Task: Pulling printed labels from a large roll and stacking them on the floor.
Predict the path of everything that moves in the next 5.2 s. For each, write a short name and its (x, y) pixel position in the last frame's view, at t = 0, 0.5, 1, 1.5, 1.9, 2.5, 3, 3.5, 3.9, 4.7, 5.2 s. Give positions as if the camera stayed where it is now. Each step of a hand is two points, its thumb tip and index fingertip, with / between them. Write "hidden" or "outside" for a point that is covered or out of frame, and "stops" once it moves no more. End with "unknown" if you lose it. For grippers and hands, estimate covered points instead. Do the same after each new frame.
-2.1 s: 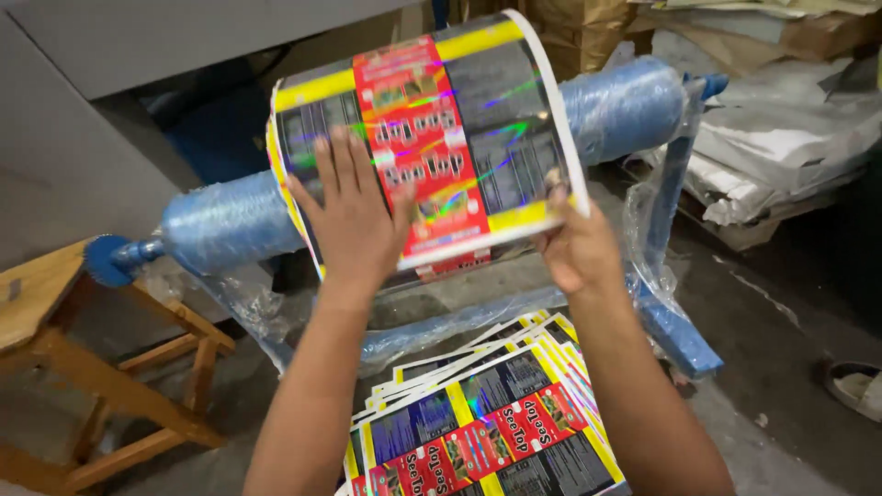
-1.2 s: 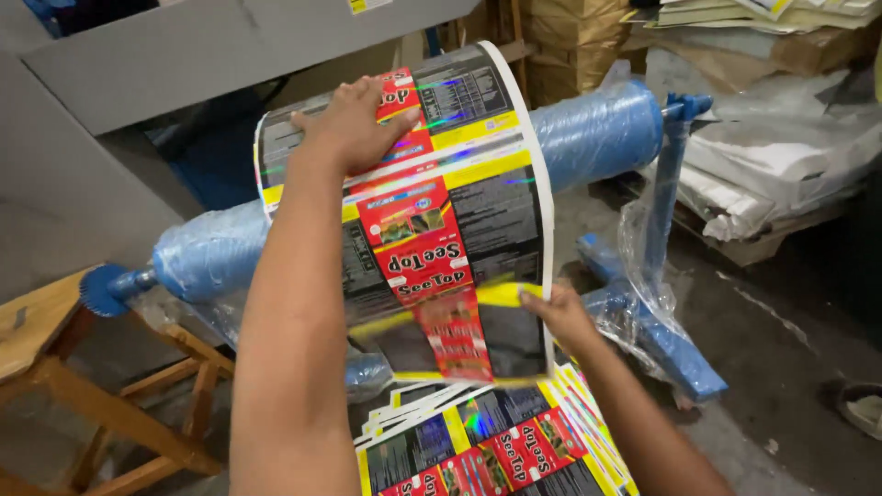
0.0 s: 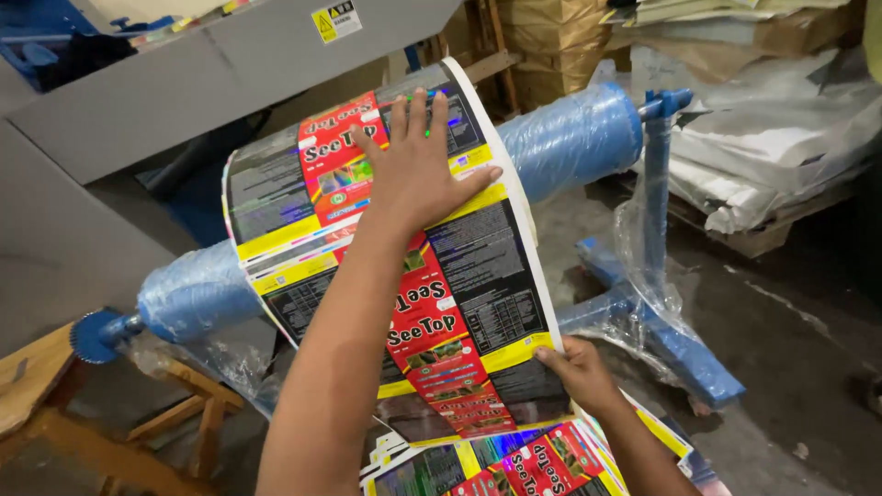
large roll of printed labels: (372, 193) (376, 221) (362, 213) (371, 235) (359, 203) (364, 195) (367, 189) (368, 172) (367, 192) (358, 216) (360, 214)
printed SeeTop label sheet: (441, 361) (515, 472) outside outside outside outside outside outside outside hidden hidden
printed SeeTop label sheet: hidden hidden (327, 161) (353, 218) (373, 263) (390, 316) (433, 387) (438, 455) (444, 375) (504, 472) outside
printed SeeTop label sheet: hidden hidden hidden hidden hidden hidden hidden hidden hidden (336, 146) (350, 164)
left hand: (498, 168)/(436, 92) (409, 156)/(372, 114) (334, 168)/(280, 137) (379, 297)/(317, 249) (331, 146)/(295, 120) (331, 157)/(323, 150) (351, 153)/(329, 124) (368, 160)/(339, 127) (487, 170)/(431, 99) (316, 157)/(274, 127) (332, 201)/(282, 163)
right hand: (538, 352)/(528, 348) (534, 397)/(529, 386) (488, 307)/(480, 288) (529, 291)/(537, 285) (509, 318)/(513, 303) (645, 483)/(632, 471) (544, 361)/(522, 347) (565, 374)/(544, 346) (543, 364)/(530, 360) (489, 402)/(487, 390) (526, 263)/(509, 241)

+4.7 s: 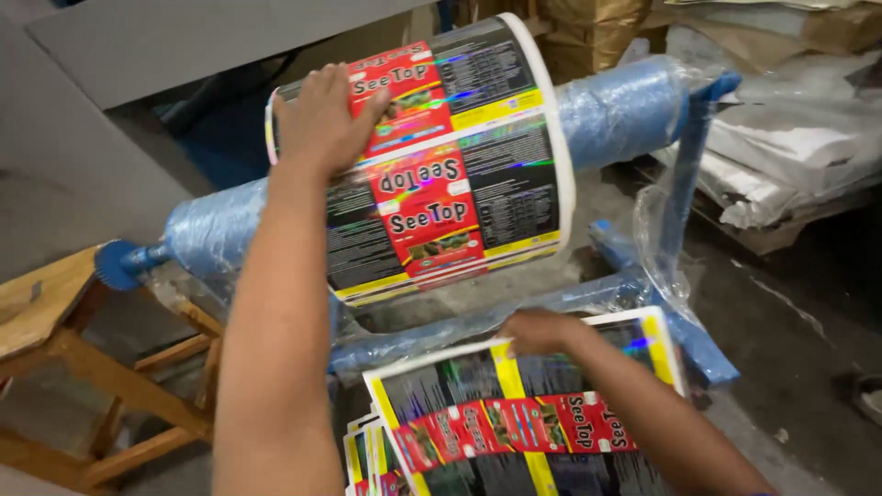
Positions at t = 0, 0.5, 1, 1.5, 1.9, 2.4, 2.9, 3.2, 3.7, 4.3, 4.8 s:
large roll of printed labels: (420, 163) (428, 159) (425, 170) (421, 128) (419, 134) (427, 121) (426, 143) (414, 152) (420, 167) (421, 162) (414, 127)
printed SeeTop label sheet: (521, 424) (504, 457) (504, 457) (504, 457) (504, 457) (504, 457) (504, 457) hidden hidden hidden hidden
printed SeeTop label sheet: (407, 90) (423, 108) (427, 161) (451, 263) (466, 320) (476, 367) (460, 335) (497, 415) (501, 453) stops
printed SeeTop label sheet: hidden hidden hidden hidden hidden hidden hidden hidden (395, 108) (425, 185) (444, 282)
left hand: (392, 96)/(349, 64) (404, 142)/(358, 99) (424, 223)/(382, 175) (406, 84)/(384, 62) (414, 97)/(379, 64) (456, 109)/(409, 65) (545, 124)/(491, 49) (493, 111)/(449, 54) (382, 107)/(332, 77) (413, 211)/(363, 158) (414, 94)/(379, 60)
right hand: (514, 359)/(513, 349) (589, 221)/(571, 199) (573, 283)/(574, 279) (577, 378)/(564, 340) (564, 337)/(552, 327) (610, 381)/(591, 362) (564, 346)/(560, 351) (569, 377)/(578, 383) (496, 314)/(495, 299) (564, 296)/(563, 299) (545, 303)/(533, 283)

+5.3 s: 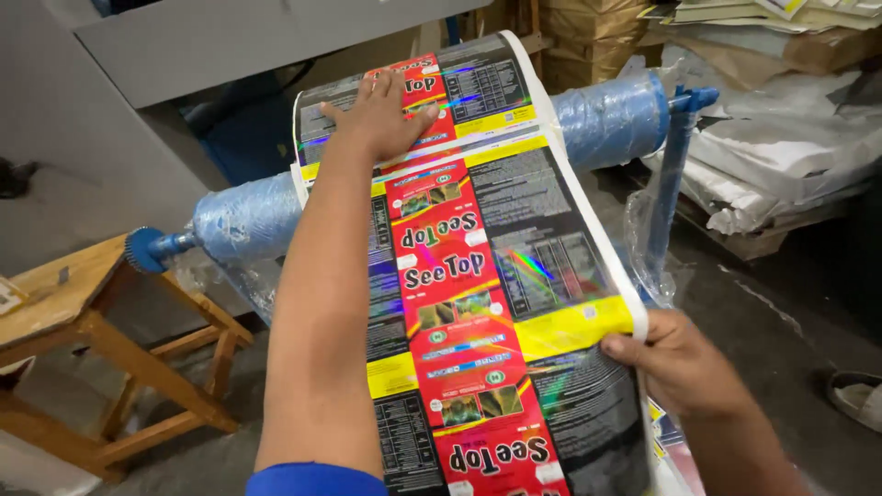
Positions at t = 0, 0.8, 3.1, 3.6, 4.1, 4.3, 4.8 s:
large roll of printed labels: (425, 117) (421, 135) hidden (425, 108) (418, 99) (427, 103) (420, 142)
printed SeeTop label sheet: (462, 355) (459, 314) (495, 417) stops
printed SeeTop label sheet: hidden hidden hidden (455, 220) (465, 326) (470, 325) (466, 309)
left hand: (433, 110)/(395, 71) (530, 128)/(476, 59) unknown
right hand: (610, 345)/(585, 334) (545, 321)/(538, 324) (590, 235)/(595, 218) (626, 329)/(576, 308) (581, 300)/(562, 286) (613, 303)/(592, 288) (555, 326)/(544, 323)

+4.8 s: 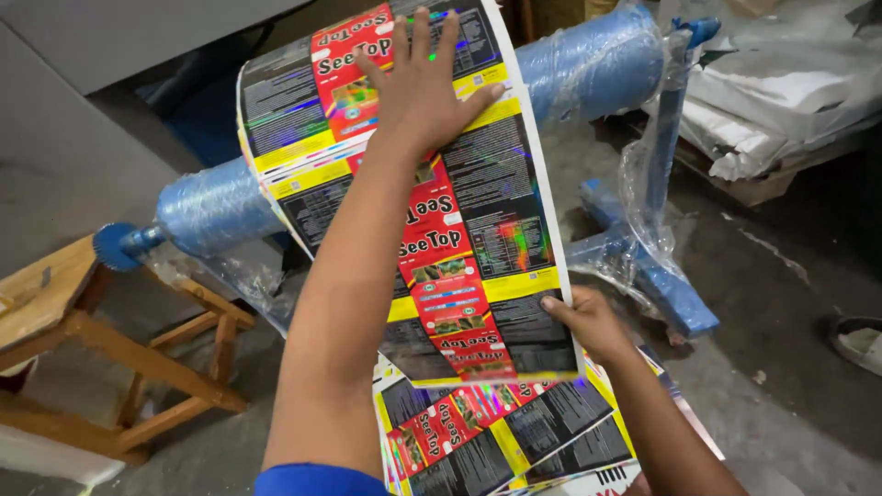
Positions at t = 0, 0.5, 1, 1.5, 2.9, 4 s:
large roll of printed labels: (379, 117) (371, 133) (386, 136) (383, 132) (373, 95) (385, 130)
printed SeeTop label sheet: (448, 296) (475, 373) (461, 414) (461, 414) hidden hidden
printed SeeTop label sheet: hidden hidden (365, 88) (379, 163) (437, 331) (473, 394)
left hand: (499, 94)/(448, 19) (449, 80)/(414, 29) (338, 78)/(294, 41) (367, 172)/(316, 124) (437, 80)/(383, 31) (333, 65)/(291, 38)
right hand: (545, 306)/(535, 302) (534, 331)/(542, 330) (461, 283)/(457, 270) (524, 230)/(526, 228) (552, 325)/(537, 309) (478, 338)/(479, 325)

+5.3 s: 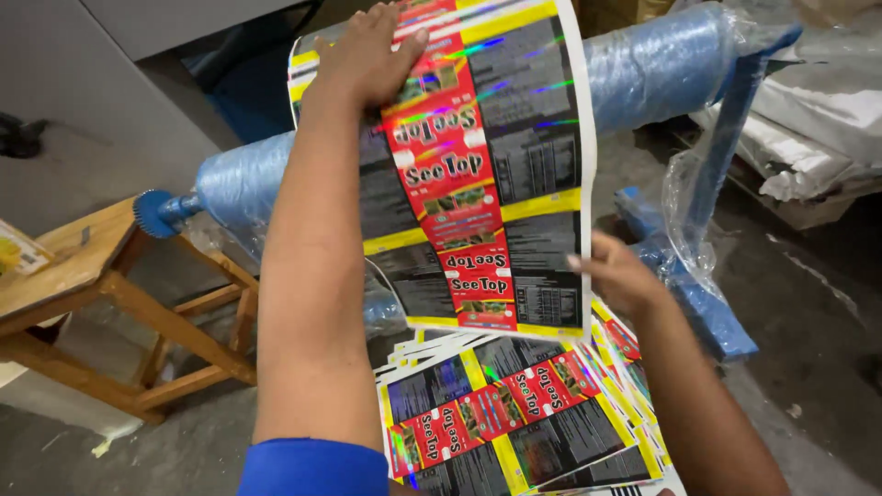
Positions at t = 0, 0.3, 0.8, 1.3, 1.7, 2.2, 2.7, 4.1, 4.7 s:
large roll of printed labels: (438, 76) (439, 55) (444, 34) (437, 84) (440, 98) (444, 109) (441, 126) (437, 68) (437, 74)
printed SeeTop label sheet: (462, 227) (476, 274) (477, 317) (484, 284) (469, 301) (514, 375) (497, 389) (497, 389) hidden
printed SeeTop label sheet: hidden hidden hidden hidden hidden (435, 44) (431, 93) (473, 267) (481, 311)
left hand: (421, 38)/(389, 3) (414, 31)/(390, 25) (426, 30)/(403, 38) (572, 61)/outside (583, 57)/outside (383, 47)/(349, 18) (392, 104)/(346, 62) (418, 17)/(403, 6) (508, 49)/(465, 20)
right hand: (570, 267)/(558, 242) (582, 290)/(572, 275) (669, 334)/(646, 301) (582, 315)/(572, 311) (562, 323)/(555, 325) (538, 316)/(539, 305) (604, 211)/(587, 183) (575, 295)/(566, 289) (604, 327)/(587, 320)

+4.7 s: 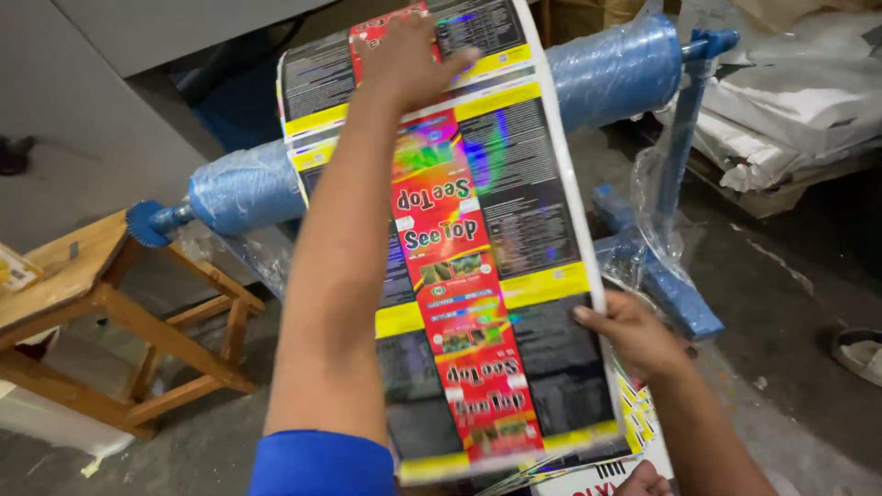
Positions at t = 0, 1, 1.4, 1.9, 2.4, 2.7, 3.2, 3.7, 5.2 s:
large roll of printed labels: (411, 83) (414, 123) (408, 123) (412, 115) (404, 84) (406, 81) (411, 62) (403, 99) (413, 119)
printed SeeTop label sheet: (462, 303) (497, 378) (471, 388) (471, 388) (471, 388) (471, 388) (471, 388) (471, 388) hidden
printed SeeTop label sheet: hidden (405, 53) (396, 75) (405, 138) (420, 218) (441, 256) (442, 308) (454, 275) (469, 399)
left hand: (474, 58)/(435, 33) (379, 41)/(346, 27) (375, 76)/(326, 44) (403, 159)/(359, 115) (387, 41)/(358, 12) (396, 43)/(368, 22) (416, 50)/(376, 19) (519, 68)/(464, 0) (418, 175)/(361, 126)
right hand: (578, 314)/(563, 309) (504, 323)/(502, 314) (550, 189)/(540, 162) (555, 212)/(558, 211) (543, 273)/(530, 256) (535, 282)/(527, 275) (618, 321)/(595, 309) (547, 295)/(537, 294) (549, 167)/(546, 150)

